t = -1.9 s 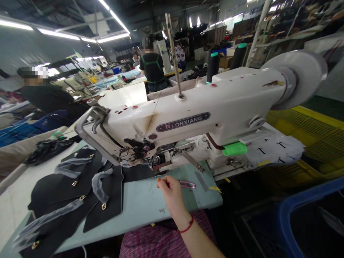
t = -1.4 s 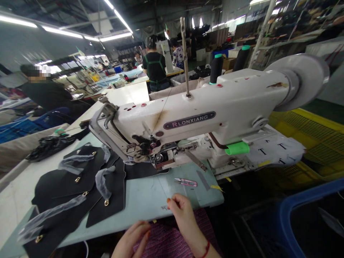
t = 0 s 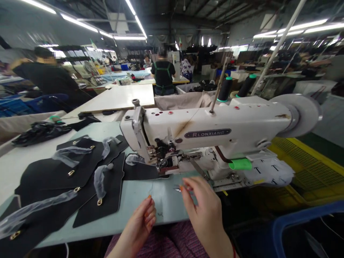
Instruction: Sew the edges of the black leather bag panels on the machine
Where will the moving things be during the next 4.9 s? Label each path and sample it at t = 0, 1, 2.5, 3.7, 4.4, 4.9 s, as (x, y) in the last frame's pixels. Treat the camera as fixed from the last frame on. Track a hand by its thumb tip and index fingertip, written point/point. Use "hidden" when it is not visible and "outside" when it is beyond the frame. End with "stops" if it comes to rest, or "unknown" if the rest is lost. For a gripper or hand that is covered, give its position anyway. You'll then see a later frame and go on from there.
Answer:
pink thread snips: (179, 190) (179, 190) (179, 190) (150, 214) (180, 190) (179, 188)
black sewing thread: (179, 186) (168, 172) (158, 210) (134, 211) (146, 167) (152, 163)
left hand: (152, 196)/(152, 205) (144, 219)/(148, 229) (156, 233)/(152, 238) (129, 211)/(133, 210) (144, 168)/(147, 170) (150, 164)/(152, 164)
right hand: (185, 186)/(182, 182) (161, 174)/(164, 174) outside (139, 218)/(144, 224) (181, 192)/(182, 185) (182, 191)/(183, 185)

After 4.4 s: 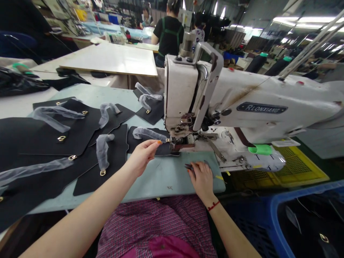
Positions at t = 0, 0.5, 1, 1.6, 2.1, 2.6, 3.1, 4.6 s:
pink thread snips: (190, 168) (189, 165) (193, 165) (200, 165) stops
black sewing thread: (162, 142) (168, 138) (169, 138) (169, 138) (169, 138) (169, 138) (171, 139) (171, 140)
left hand: (162, 142)/(161, 145) (167, 139)/(168, 140) (166, 140)/(168, 140) (167, 139)/(166, 143) (168, 138)/(168, 140) stops
right hand: (191, 170)/(191, 163) (192, 169)/(191, 164) (191, 169)/(191, 164) (191, 170)/(191, 164) (191, 169)/(191, 164) (189, 161)/(185, 155) (177, 141)/(177, 139) (177, 140)/(179, 140)

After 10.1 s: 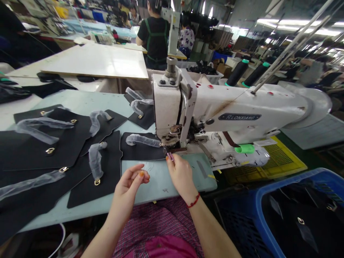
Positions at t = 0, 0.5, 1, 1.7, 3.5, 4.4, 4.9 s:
pink thread snips: (170, 156) (142, 173) (179, 196) (186, 161) (190, 162) stops
black leather panel with wrapped handle: (98, 168) (98, 168) (98, 168) (98, 168) (149, 207) (132, 194) (128, 195)
black leather panel with wrapped handle: (142, 146) (142, 146) (142, 143) (138, 130) stops
plain black lining panel: hidden hidden hidden hidden hidden (132, 202) (189, 234)
left hand: (141, 174)/(142, 167) (128, 170)/(125, 157) (154, 157)/(155, 148) (150, 194)/(157, 187) unknown
right hand: (169, 159)/(170, 161) (139, 177)/(144, 182) (179, 198)/(180, 206) (188, 165)/(188, 158) (167, 203)/(159, 194) (137, 229)/(124, 226) (208, 191)/(199, 196)

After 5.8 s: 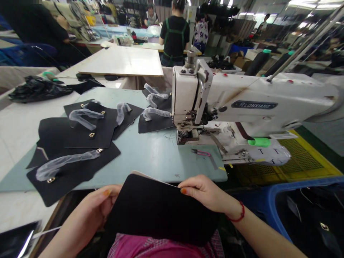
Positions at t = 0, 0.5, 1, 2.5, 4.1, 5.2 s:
black leather panel with wrapped handle: (141, 174) (146, 171) (152, 171) (141, 185) (154, 185) (163, 131)
plain black lining panel: (161, 211) (160, 203) (157, 200) (137, 194) hidden hidden
left hand: (117, 192)/(126, 195) (133, 191)/(130, 193) (139, 193)/(138, 195) (143, 193)/(143, 198) (146, 210)/(151, 204) (171, 131)/(170, 131)
right hand: (182, 190)/(175, 192) (184, 190)/(175, 194) (171, 186)/(164, 191) (146, 182)/(136, 182) (167, 200)/(160, 194) (178, 141)/(175, 149)

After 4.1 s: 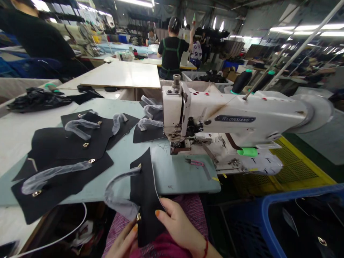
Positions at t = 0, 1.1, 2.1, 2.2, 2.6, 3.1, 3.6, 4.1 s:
black leather panel with wrapped handle: (144, 197) (156, 141) (157, 141) (157, 140) (156, 138) (154, 132) (153, 129) (150, 136)
left hand: (134, 225)/(141, 218) (164, 141)/(164, 141) (164, 147)/(163, 146) (164, 146)/(163, 146) (163, 146)/(163, 144) (163, 141)/(163, 142) (163, 141)/(162, 143) (161, 146)/(161, 147)
right hand: (156, 212)/(149, 206) (170, 151)/(167, 159) (170, 152)/(167, 162) (169, 152)/(167, 162) (170, 149)/(164, 159) (168, 147)/(162, 156) (167, 146)/(162, 156) (168, 147)/(165, 156)

